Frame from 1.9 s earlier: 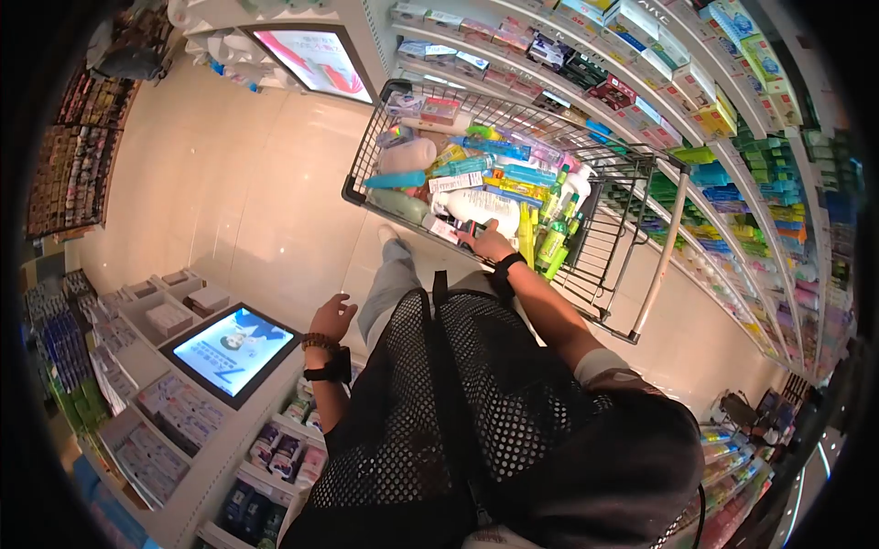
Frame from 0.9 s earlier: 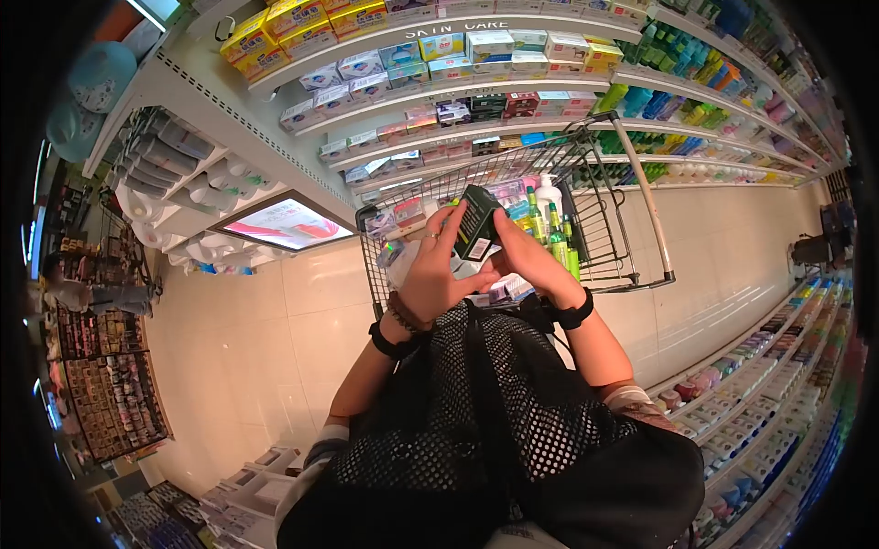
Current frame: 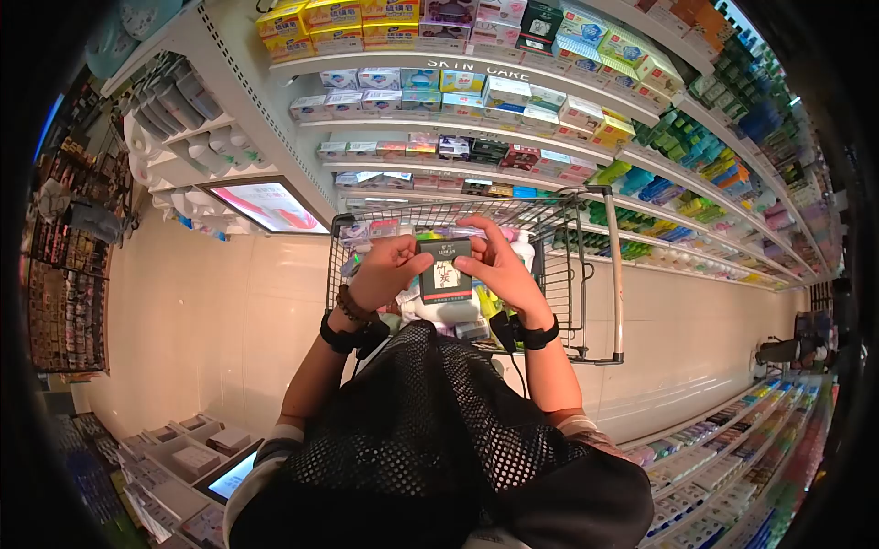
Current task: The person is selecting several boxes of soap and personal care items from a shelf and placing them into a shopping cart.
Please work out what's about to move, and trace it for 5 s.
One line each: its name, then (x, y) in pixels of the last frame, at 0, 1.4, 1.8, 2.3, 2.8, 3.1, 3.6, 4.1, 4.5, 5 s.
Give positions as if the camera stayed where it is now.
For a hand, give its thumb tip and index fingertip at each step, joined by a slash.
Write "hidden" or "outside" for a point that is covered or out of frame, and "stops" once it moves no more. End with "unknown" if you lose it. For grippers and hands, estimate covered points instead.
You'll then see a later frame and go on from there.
black soap box: (445, 270) hidden hidden hidden hidden (543, 22) stops
tall purple patterned box: (410, 294) (410, 294) (410, 294) (400, 287) (404, 285) (414, 276) (515, 206) (537, 247) (538, 341) (623, 393)
left hand: (422, 266)/(414, 273) (332, 359)/(327, 351) (314, 373)/(310, 364) (345, 330)/(341, 308) (393, 331)/(389, 279) (394, 323)/(392, 277) (377, 317)/(371, 283) (391, 361)/(378, 347) (574, 371)/(574, 350) (659, 429)/(659, 411)
right hand: (447, 272)/(446, 236) (421, 263)/(418, 260) (417, 287)/(411, 281) (401, 282)/(404, 277) (432, 248)/(420, 243) (433, 255)/(425, 242) (533, 214)/(536, 185) (565, 269)/(561, 241) (624, 357)/(624, 329) (693, 409)/(694, 388)

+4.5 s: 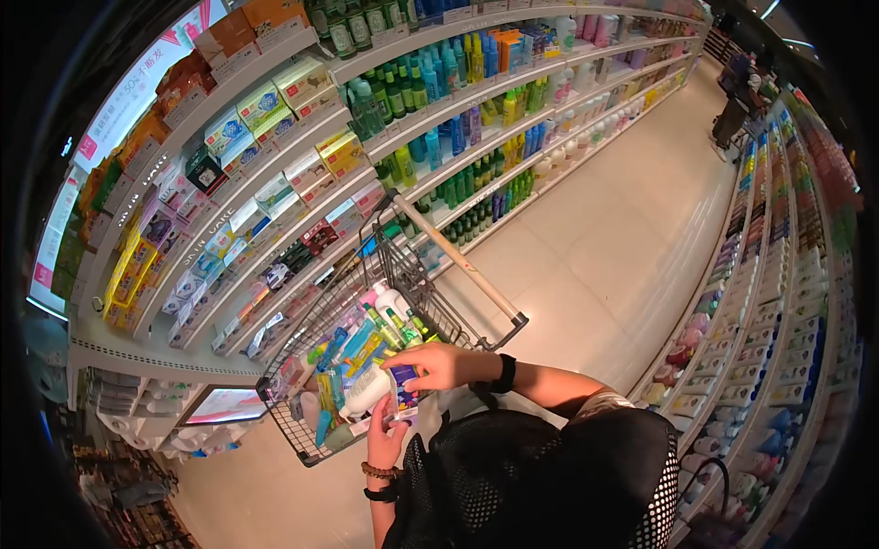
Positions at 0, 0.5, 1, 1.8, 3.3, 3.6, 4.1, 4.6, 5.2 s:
tall purple patterned box: (401, 391) (554, 368) (670, 211) (579, 34) (555, 42) (555, 42) (555, 42) hidden hidden
left hand: (407, 414)/(395, 395) (577, 394)/(562, 375) (643, 250)/(629, 232) (539, 234)/(533, 238) (626, 211)/(625, 215) (645, 262)/(643, 268) (667, 356)/(666, 356) (618, 442)/(614, 444) (365, 448)/(356, 446)
right hand: (411, 383)/(385, 360) (597, 348)/(576, 324) (689, 200)/(683, 183) (592, 30)/(588, 17) (583, 30)/(579, 28) (596, 103)/(594, 104) (588, 229)/(573, 226) (483, 290)/(460, 261) (470, 290)/(443, 283)

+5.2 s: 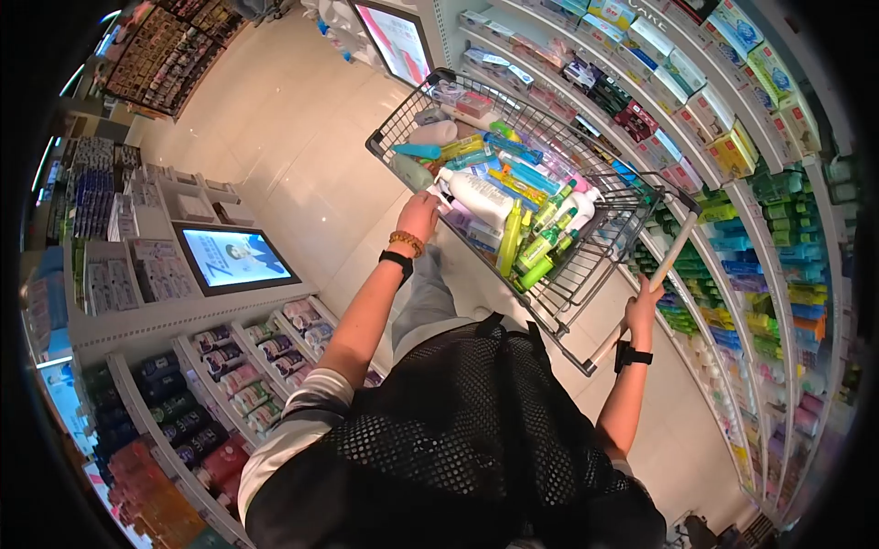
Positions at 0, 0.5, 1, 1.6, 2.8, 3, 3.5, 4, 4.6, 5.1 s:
white and pink LUX soap box: (439, 199) (461, 187) (497, 168) (548, 168) (503, 166) (506, 159) (489, 138) (433, 130) outside outside
left hand: (440, 213)/(438, 200) (437, 192)/(445, 183) (485, 148)/(506, 143) (530, 160)/(578, 105) (490, 149)/(522, 109) (489, 144)/(517, 102) (464, 121)/(487, 79) (400, 109)/(409, 85) (339, 107)/(341, 100) (338, 120)/(338, 113)
right hand: (640, 303)/(645, 274) (588, 252)/(625, 232) (566, 181)/(574, 168) (606, 151)/(591, 131) (558, 157)/(567, 139) (565, 169)/(583, 151) (540, 132)/(541, 116) (445, 99)/(443, 99) outside outside

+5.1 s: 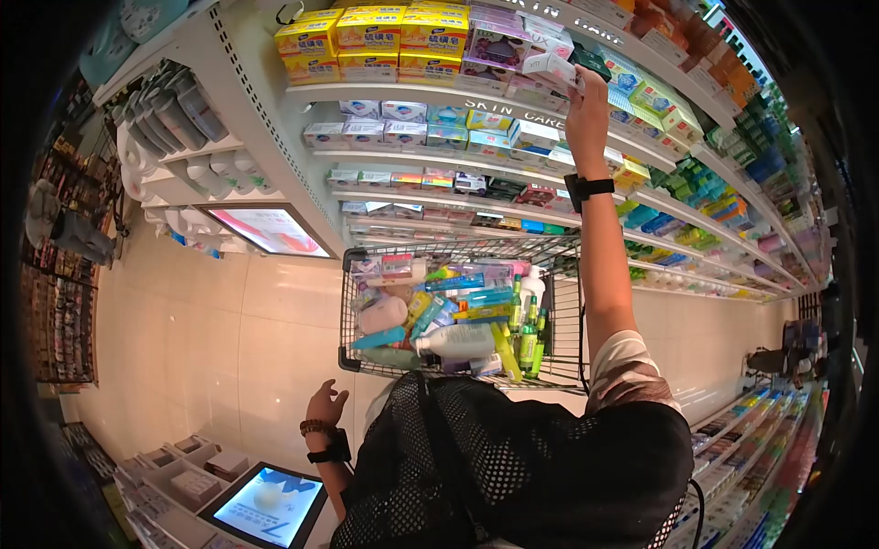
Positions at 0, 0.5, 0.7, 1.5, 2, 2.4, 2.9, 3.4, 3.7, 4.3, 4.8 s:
peach-colored LUX soap box: (397, 266) (397, 266) (397, 266) (397, 266) (398, 279) (380, 383) (472, 434) (473, 409) (451, 235) (435, 184) (421, 181)
left hand: (344, 390)/(331, 377) (351, 402)/(337, 391) (351, 404)/(337, 393) (337, 449)/(323, 440) (338, 461)/(330, 450) (366, 395)/(384, 360) (436, 457)/(497, 419) (439, 442)/(437, 439) (376, 422)/(364, 412) (311, 421)/(301, 421) (307, 413)/(298, 412)
right hand: (573, 86)/(577, 65) (557, 93)/(553, 75) (520, 164)/(515, 149) (400, 283)/(411, 277) (400, 276)/(402, 276) (399, 433)/(380, 417) (532, 466)/(536, 446) (496, 408)/(493, 391) (471, 249)/(472, 233) (436, 177)/(435, 172) (390, 211)/(387, 203)

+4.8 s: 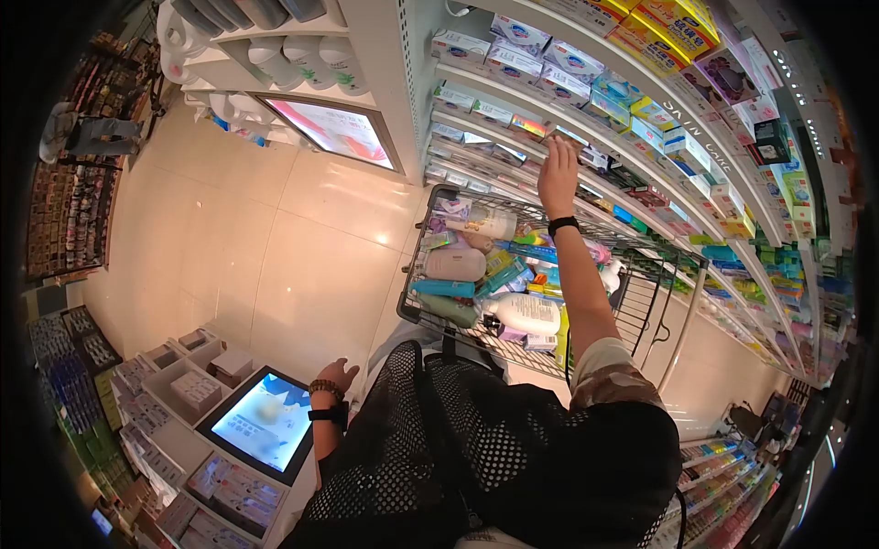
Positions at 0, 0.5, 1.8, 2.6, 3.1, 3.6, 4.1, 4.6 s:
teal soap box: (450, 207) (450, 207) (602, 191) (613, 97) (628, 98) stops
white and pink Safeguard soap box: hidden hidden hidden (452, 216) (452, 216) (469, 248) (481, 322) (564, 82)
left hand: (357, 365)/(344, 357) (374, 358)/(364, 345) (470, 412)/(457, 370) (405, 370)/(392, 340) (370, 386)/(355, 365) (392, 345)/(382, 317) (483, 354)/(479, 309) (384, 321)/(364, 290)
right hand: (527, 169)/(528, 160) (445, 242)/(444, 232) (649, 230)/(660, 212) (639, 133)/(652, 111) (455, 203)/(474, 206) (473, 242)/(478, 237) (498, 324)/(497, 313) (583, 109)/(583, 80)

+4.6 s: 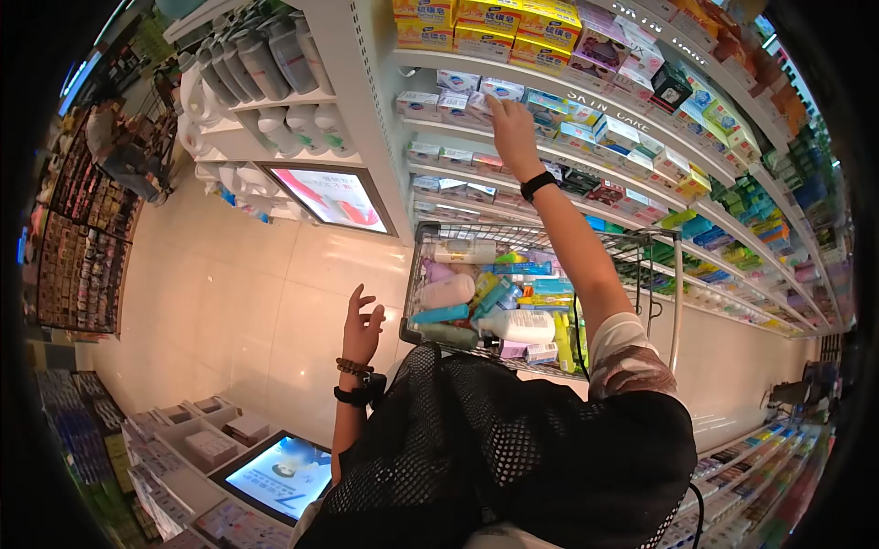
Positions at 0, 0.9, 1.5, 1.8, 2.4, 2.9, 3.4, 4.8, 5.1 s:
white and pink Safeguard soap box: (485, 106) (506, 101) stops
light blue and white soap box: hidden hidden hidden hidden (547, 348) (547, 348) (545, 355) (594, 365) (642, 300)
left hand: (378, 310)/(360, 288) (353, 326)/(335, 310) (371, 333)/(357, 316) (382, 337)/(373, 321) (415, 337)/(410, 323) (431, 352)/(423, 332) (435, 366)/(424, 346) (580, 387)/(586, 329) (514, 375)/(511, 338)
right hand: (496, 117)/(488, 95) (522, 249)/(525, 237) (520, 281)/(521, 263) (519, 319)/(518, 308) (552, 362)/(551, 340) (559, 360)/(559, 357) (558, 352)/(555, 343) (604, 380)/(604, 347) (662, 292)/(669, 270)

